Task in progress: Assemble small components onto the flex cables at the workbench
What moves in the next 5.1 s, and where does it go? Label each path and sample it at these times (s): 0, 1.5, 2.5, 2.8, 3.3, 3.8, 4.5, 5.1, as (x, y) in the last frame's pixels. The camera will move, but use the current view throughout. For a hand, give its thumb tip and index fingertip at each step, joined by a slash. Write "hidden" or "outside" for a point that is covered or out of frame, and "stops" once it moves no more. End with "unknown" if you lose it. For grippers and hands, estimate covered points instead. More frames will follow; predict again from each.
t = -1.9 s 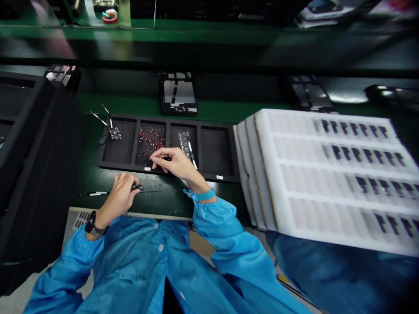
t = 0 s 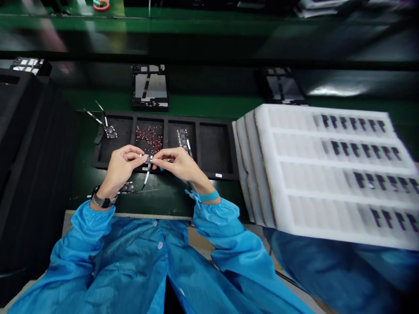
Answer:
small circuit board with flex cable: (149, 160) (96, 157) (97, 154) (142, 152) (144, 156) (142, 157) (144, 159) hidden
left hand: (151, 157)/(144, 155) (96, 155)/(96, 147) (97, 152)/(89, 147) (141, 147)/(133, 144) (145, 152)/(138, 148) (145, 153)/(136, 149) (150, 155)/(139, 151) (84, 76)/(91, 79)
right hand: (149, 161)/(151, 166) (145, 154)/(141, 155) (153, 142)/(154, 145) (146, 155)/(147, 159) (145, 159)/(148, 162) (143, 159)/(146, 162) (145, 161)/(147, 160) (167, 141)/(164, 133)

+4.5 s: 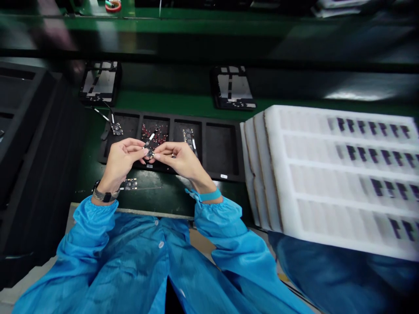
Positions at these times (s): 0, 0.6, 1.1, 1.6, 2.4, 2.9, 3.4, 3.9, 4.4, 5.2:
small circuit board with flex cable: (149, 154) hidden hidden (82, 88) hidden hidden hidden hidden hidden hidden
small circuit board with flex cable: (134, 184) (134, 184) (134, 184) (133, 184) (124, 169) (145, 163) (146, 165) (147, 166) (148, 169) (110, 172)
left hand: (155, 151)/(144, 147) (93, 73)/(100, 76) unknown
right hand: (150, 157)/(152, 157) (172, 138)/(170, 131) (168, 139)/(169, 145) (151, 197)/(144, 201) (144, 168)/(142, 172) (148, 165)/(150, 170) (146, 167)/(151, 172) (150, 169)/(151, 173) (147, 173)/(152, 173) (160, 145)/(155, 146)

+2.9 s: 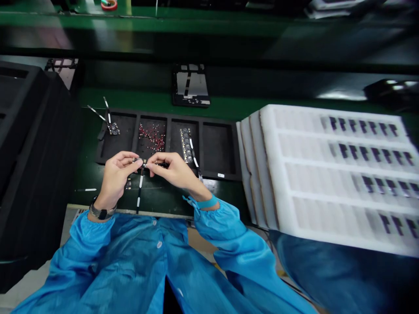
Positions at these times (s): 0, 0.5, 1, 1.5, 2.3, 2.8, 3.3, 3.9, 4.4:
small circuit board with flex cable: (142, 163) (143, 165) (145, 166) (146, 169) (107, 173) (107, 169) (104, 166) (118, 166) (127, 167)
left hand: (146, 162)/(138, 157) (146, 165)/(139, 160) (149, 165)/(141, 163) (151, 169)/(141, 165) (113, 170)/(110, 167) (108, 168)/(105, 165) (106, 164)/(104, 160) (121, 165)/(119, 160) (131, 164)/(128, 160)
right hand: (145, 165)/(148, 170) (143, 167)/(148, 172) (147, 169)/(149, 174) (144, 173)/(149, 174) (157, 145)/(152, 146) (153, 139)/(152, 137) (144, 156)/(143, 151) (140, 158)/(139, 158) (136, 161)/(137, 164)

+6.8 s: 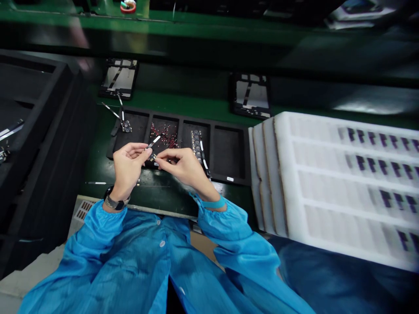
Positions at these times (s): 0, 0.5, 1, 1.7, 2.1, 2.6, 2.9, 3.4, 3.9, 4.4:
small circuit board with flex cable: (153, 159) (152, 156) (151, 157) (129, 80) hidden hidden hidden hidden hidden hidden
small circuit board with flex cable: (137, 180) (137, 180) (137, 180) (137, 180) (137, 180) (137, 180) (135, 181) (123, 165) (144, 165) (146, 165)
left hand: (153, 149)/(148, 146) (151, 148)/(146, 146) (151, 148)/(145, 147) (131, 82)/(131, 77) (116, 77)/(108, 73) (143, 168)/(145, 167) (135, 181)/(139, 177) (129, 166)/(125, 160) (148, 163)/(141, 158) (150, 163)/(143, 159)
right hand: (156, 159)/(154, 164) (155, 157)/(153, 161) (152, 157)/(153, 160) (180, 145)/(175, 135) (199, 140)/(195, 141) (157, 191)/(149, 195) unknown

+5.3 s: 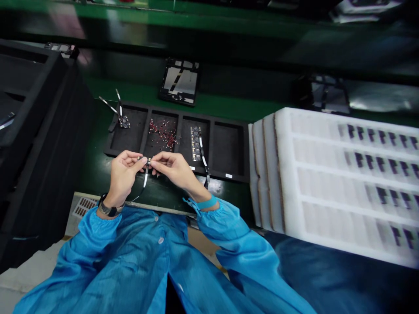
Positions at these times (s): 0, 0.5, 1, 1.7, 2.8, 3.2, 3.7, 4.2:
small circuit board with flex cable: (147, 162) (147, 165) (131, 161) (117, 169) (139, 147) (148, 150) (147, 154) (147, 155)
left hand: (152, 158)/(141, 157) (153, 162)/(142, 160) (139, 159)/(136, 156) (122, 165)/(120, 165) (141, 139)/(135, 133) (150, 142)/(141, 141) (150, 146)/(142, 144) (151, 146)/(143, 145)
right hand: (147, 164)/(150, 165) (149, 167)/(149, 168) (165, 143)/(161, 144) (156, 140)/(157, 142) (147, 150)/(148, 153) (149, 152)/(151, 156) stops

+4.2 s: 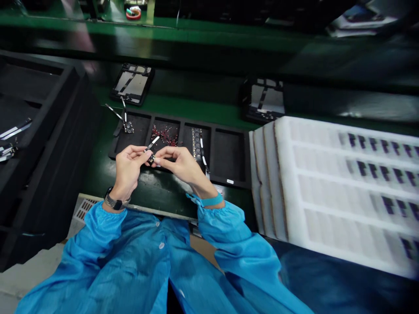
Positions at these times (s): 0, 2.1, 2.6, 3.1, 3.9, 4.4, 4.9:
strip of circuit boards with flex cables: (197, 146) (203, 140) (221, 140) (192, 156) (144, 182) (143, 182) (140, 187)
small black plastic module: hidden hidden hidden hidden hidden (299, 177) (160, 155)
left hand: (154, 151)/(147, 149) (200, 132)/(198, 111) (224, 129)/(206, 117) unknown

